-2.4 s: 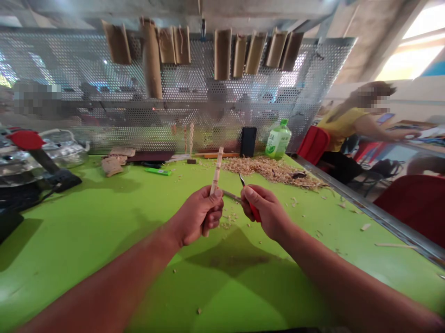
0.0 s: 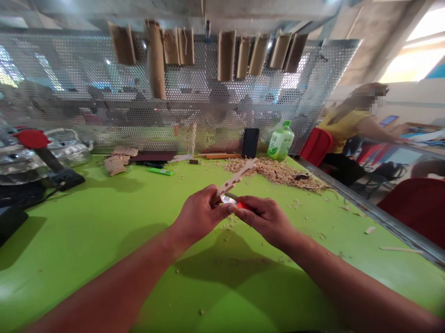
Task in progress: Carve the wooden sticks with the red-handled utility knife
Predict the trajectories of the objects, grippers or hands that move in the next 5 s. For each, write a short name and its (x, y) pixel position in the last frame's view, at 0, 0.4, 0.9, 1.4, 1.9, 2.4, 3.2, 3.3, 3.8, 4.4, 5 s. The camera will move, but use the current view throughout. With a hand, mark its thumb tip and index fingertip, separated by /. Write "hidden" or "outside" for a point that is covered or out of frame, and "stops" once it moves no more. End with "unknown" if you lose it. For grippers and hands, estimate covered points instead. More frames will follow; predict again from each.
carved wooden stick: (229, 184) (228, 183) (228, 181) (225, 181) (218, 182) (222, 183) (225, 186) stops
red-handled utility knife: (242, 205) (241, 204) (241, 203) (241, 202) (249, 197) (249, 192) (248, 193) stops
left hand: (234, 207)/(217, 207) (235, 203)/(216, 209) (233, 200)/(220, 209) (234, 197)/(225, 207) (228, 192)/(226, 194) (228, 195)/(229, 196) (231, 196)/(230, 203) (231, 196)/(229, 204) (232, 200)/(225, 211) (230, 197)/(231, 199) (231, 197)/(231, 203)
right hand: (234, 211)/(235, 218) (233, 210)/(229, 206) (234, 208)/(234, 201) (233, 207)/(236, 201) (240, 199)/(238, 204) (246, 194)/(244, 199) (244, 194)/(247, 202) (243, 195)/(247, 202) (240, 197)/(249, 212) stops

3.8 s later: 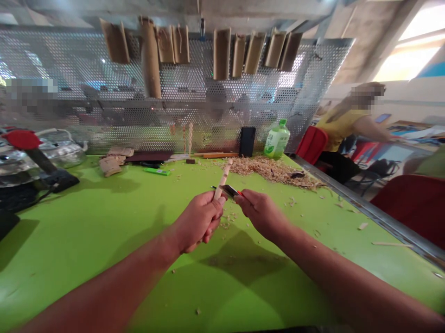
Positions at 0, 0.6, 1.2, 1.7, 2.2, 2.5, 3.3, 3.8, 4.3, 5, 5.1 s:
red-handled utility knife: (241, 195) (244, 192) (243, 194) (243, 205) (243, 194) (243, 194) (243, 205) (242, 195) (242, 194) (244, 205) (244, 206)
left hand: (227, 199)/(221, 210) (225, 196)/(227, 199) (227, 196)/(226, 202) (228, 198)/(225, 205) (226, 196)/(228, 198) (227, 197)/(227, 201) (229, 200)/(228, 204) (226, 196)/(227, 199) (228, 199)/(228, 203) (226, 203)/(223, 210) (227, 203)/(223, 210)

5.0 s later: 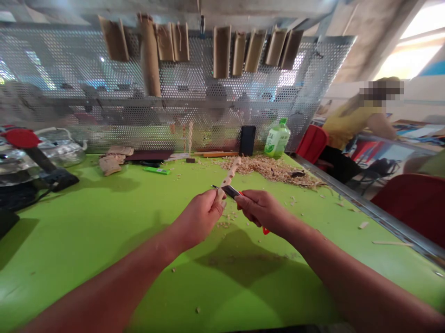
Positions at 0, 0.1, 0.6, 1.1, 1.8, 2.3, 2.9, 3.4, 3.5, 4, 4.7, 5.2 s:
carved wooden stick: (225, 184) (225, 184) (216, 173) (223, 175) (226, 178) (226, 179) (227, 177) (228, 178) (227, 179) (227, 183) (224, 180) (222, 177)
left hand: (226, 202)/(223, 209) (227, 202)/(223, 209) (221, 190)/(221, 190) (225, 193)/(224, 194) (226, 195)/(224, 198) (227, 195)/(227, 198) (227, 194)/(225, 199) (228, 205)/(220, 198) (227, 201)/(216, 200) (228, 201)/(212, 206) (226, 196)/(214, 207) (231, 199)/(219, 205)
right hand: (234, 197)/(244, 212) (234, 197)/(243, 212) (236, 200)/(230, 198) (232, 204)/(231, 198) (234, 204)/(230, 198) (233, 206)/(228, 201) (235, 203)/(230, 199) (232, 205)/(227, 201) (230, 206)/(224, 200) (229, 210)/(235, 215) (229, 206)/(235, 208) (229, 208)/(234, 215)

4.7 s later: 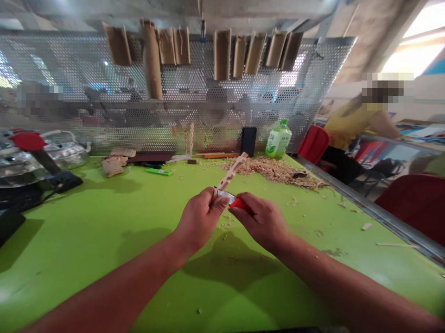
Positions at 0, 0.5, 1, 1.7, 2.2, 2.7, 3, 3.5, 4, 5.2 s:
left hand: (227, 197)/(216, 208) (232, 200)/(220, 206) (232, 201)/(218, 207) (230, 199)/(222, 207) (229, 199)/(221, 207) (230, 198)/(219, 207) (229, 197)/(220, 207) (230, 200)/(219, 207) (229, 197)/(218, 207) (232, 199)/(225, 207)

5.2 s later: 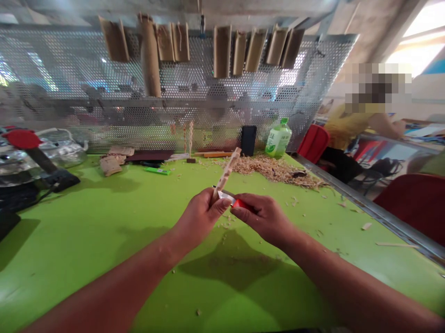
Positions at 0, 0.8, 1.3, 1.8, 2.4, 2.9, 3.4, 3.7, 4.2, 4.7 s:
red-handled utility knife: (238, 203) (242, 197) (244, 193) (245, 194) (245, 204) (246, 194) (245, 196) (244, 198) (245, 209) (252, 194)
left hand: (232, 198)/(224, 206) (226, 196)/(225, 201) (227, 197)/(228, 197) (230, 198)/(229, 204) (230, 200)/(229, 205) (228, 196)/(226, 202) (231, 198)/(228, 207) (230, 202)/(222, 212) (227, 201)/(226, 205) (223, 191)/(222, 192)
right hand: (230, 209)/(235, 214) (230, 200)/(235, 197) (238, 196)/(239, 200) (238, 195)/(242, 202) (235, 199)/(246, 213) (239, 196)/(249, 208) (237, 197)/(246, 207) (235, 199)/(246, 212) (235, 202)/(241, 215) (237, 196)/(239, 193)

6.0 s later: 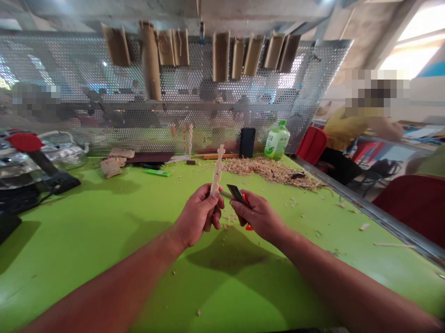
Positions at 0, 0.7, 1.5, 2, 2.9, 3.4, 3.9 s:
carved wooden stick: (216, 179) (214, 180) (221, 185) (224, 188) (223, 189) (226, 186) (224, 178)
left hand: (222, 194)/(222, 192) (217, 192)/(222, 190) (227, 198)/(225, 198) (229, 200)/(228, 202) (230, 201)/(224, 211) (230, 202)/(226, 209) (224, 196)/(220, 200)
right hand: (230, 202)/(237, 210) (237, 196)/(238, 204) (237, 196)/(243, 206) (237, 197)/(242, 205) (235, 197)/(244, 209) (234, 199)/(238, 213) (233, 200)/(234, 203)

